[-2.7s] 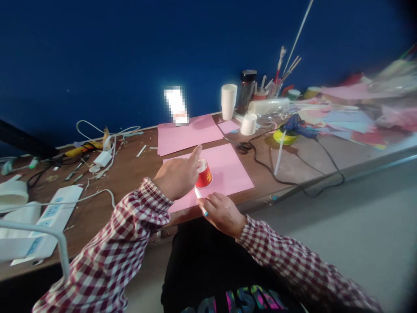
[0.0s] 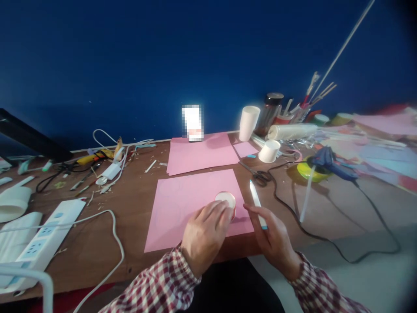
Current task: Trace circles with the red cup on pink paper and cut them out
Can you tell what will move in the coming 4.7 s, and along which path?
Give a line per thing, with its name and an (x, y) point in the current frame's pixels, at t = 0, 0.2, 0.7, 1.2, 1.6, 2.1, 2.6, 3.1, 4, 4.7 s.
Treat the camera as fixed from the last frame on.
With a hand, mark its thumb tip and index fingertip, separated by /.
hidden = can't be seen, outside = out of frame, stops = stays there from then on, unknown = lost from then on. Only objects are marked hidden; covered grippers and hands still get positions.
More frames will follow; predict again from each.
red paper cup: (225, 205) (227, 204) (218, 206) (220, 206) (220, 203) (220, 203) (221, 201) (221, 206) (216, 214) (216, 214)
white marker pen: (257, 204) (253, 195) (238, 187) (236, 189) (236, 186) (235, 186) (257, 181) (207, 163) (180, 205) (182, 206)
left hand: (226, 218)/(233, 207) (226, 231)/(234, 212) (226, 263)/(220, 237) (221, 259)/(219, 237) (220, 255)/(219, 237) (227, 243)/(226, 218) (237, 227)/(234, 205) (237, 227)/(236, 210) (232, 226)/(236, 208) (232, 226)/(236, 208)
right hand: (254, 219)/(249, 208) (246, 211)/(245, 197) (225, 218)/(231, 192) (223, 216)/(229, 195) (223, 213)/(229, 192) (222, 213)/(227, 191) (253, 197)/(249, 183) (204, 154)/(207, 162) (178, 214)/(190, 209) (181, 216)/(190, 211)

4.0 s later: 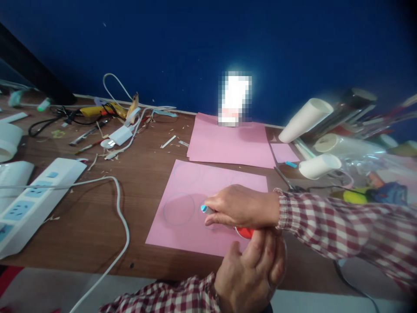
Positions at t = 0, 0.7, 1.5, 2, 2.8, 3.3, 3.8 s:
red paper cup: (248, 232) (248, 232) (254, 223) (255, 223) (255, 222) (263, 225) (278, 235)
white marker pen: (207, 210) (208, 211) (219, 200) (234, 188) (257, 189) (280, 198) (299, 228)
left hand: (271, 259)/(280, 236) (273, 259)/(281, 237) (268, 256)/(279, 238) (268, 257)/(279, 238) (271, 260)/(279, 236) (262, 254)/(284, 234) (270, 249)/(288, 229)
right hand: (205, 223)/(218, 217) (207, 226)/(217, 219) (210, 202)/(222, 202) (227, 183)/(237, 187) (260, 181)/(257, 188) (285, 196)/(276, 196) (307, 232)/(294, 224)

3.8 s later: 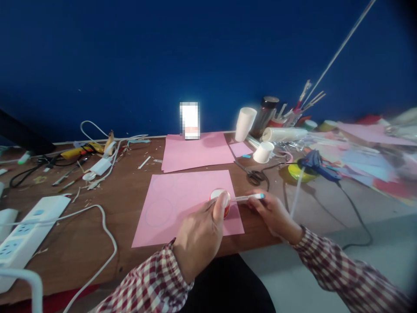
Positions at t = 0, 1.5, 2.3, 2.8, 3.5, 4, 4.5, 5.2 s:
red paper cup: (221, 201) (224, 207) (223, 206) (223, 207) (223, 206) (222, 205) (206, 183) (252, 199)
white marker pen: (248, 197) (242, 236) (216, 249) (214, 245) (229, 243) (272, 222) (265, 208) (277, 177)
left hand: (218, 212)/(226, 194) (215, 210)/(225, 189) (214, 209)/(225, 185) (213, 209)/(224, 185) (213, 209)/(224, 185) (220, 213)/(227, 199) (198, 191)/(201, 187) (250, 216)/(261, 209)
right hand: (250, 197)/(246, 197) (242, 242)/(239, 233) (213, 258)/(211, 245) (211, 250)/(210, 240) (230, 250)/(226, 241) (267, 238)/(262, 224) (255, 229)/(248, 219) (254, 204)/(259, 186)

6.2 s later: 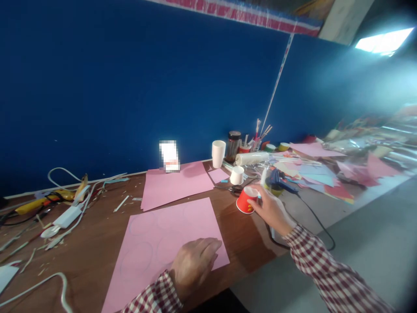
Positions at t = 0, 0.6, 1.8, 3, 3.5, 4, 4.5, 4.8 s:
red paper cup: (248, 200) (239, 200) stops
white marker pen: (263, 181) (243, 183) (182, 229) (197, 232) (198, 236) (212, 200) (226, 189) (224, 191)
blue marker cap: (223, 182) (223, 182) (215, 180) (207, 220) (209, 228) (225, 190) (226, 184) (226, 181)
left hand: (213, 253)/(222, 244) (213, 256)/(221, 245) (184, 237)/(189, 240) (196, 239)/(200, 245) (197, 244)/(201, 253) (188, 229)/(185, 214) (188, 237)/(190, 224) (204, 256)/(206, 256)
right hand: (251, 199)/(250, 188) (251, 199)/(252, 179) (212, 181)/(214, 180) (208, 217)/(204, 221) (209, 226)/(207, 230) (225, 188)/(224, 191) (215, 182)/(215, 178) (211, 186)/(211, 182)

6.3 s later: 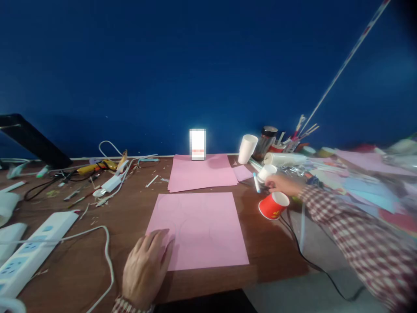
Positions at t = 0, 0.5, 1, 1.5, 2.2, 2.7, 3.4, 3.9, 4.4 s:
pink paper sheet with traced circles: (197, 228) (192, 228) (192, 228) (185, 229) (193, 236) (201, 217) (200, 217) (201, 213) (201, 213)
black-handled scissors: (270, 184) (286, 181) (255, 206) (226, 204) (244, 202) (239, 231) (237, 255) (241, 290) (236, 270)
left hand: (172, 244)/(170, 231) (163, 254)/(142, 229) (157, 259)/(147, 233) (146, 258)/(133, 231) (167, 192)/(155, 178) (180, 188)/(169, 175) (186, 269)/(198, 264) (198, 250)/(204, 246) (205, 254)/(209, 251)
right hand: (271, 189)/(268, 187) (295, 190)/(291, 190) (261, 224)/(249, 205) (233, 217)/(223, 198) (241, 214)/(239, 199) (243, 244)/(234, 229) (235, 267)/(230, 257) outside (236, 267)/(231, 284)

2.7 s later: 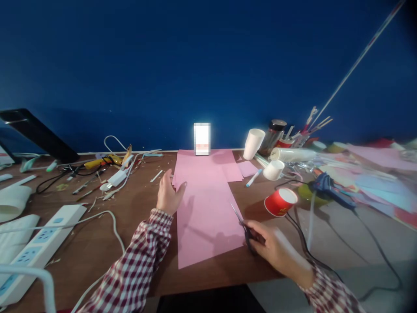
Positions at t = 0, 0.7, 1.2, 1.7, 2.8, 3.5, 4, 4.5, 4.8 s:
pink paper sheet with traced circles: (207, 213) (205, 213) (206, 209) (206, 210) (207, 209) (211, 214) (211, 214) (215, 215) (215, 216)
black-handled scissors: (244, 228) (243, 251) (247, 287) (242, 266) (240, 262) (239, 257) (239, 256) (239, 252) (239, 252)
left hand: (185, 183)/(173, 170) (191, 263)/(203, 259) (203, 245)/(209, 241) (210, 249)/(214, 247) (212, 252)/(216, 249) (214, 255)/(218, 252) (214, 256)/(219, 253) (216, 260)/(221, 258) (218, 264)/(221, 263)
right hand: (249, 241)/(240, 225) (241, 263)/(235, 253) outside/(244, 310) (242, 264)/(237, 280) (236, 265)/(238, 281) (234, 259)/(234, 272) (236, 255)/(233, 268) (234, 250)/(239, 270) (233, 250)/(238, 270)

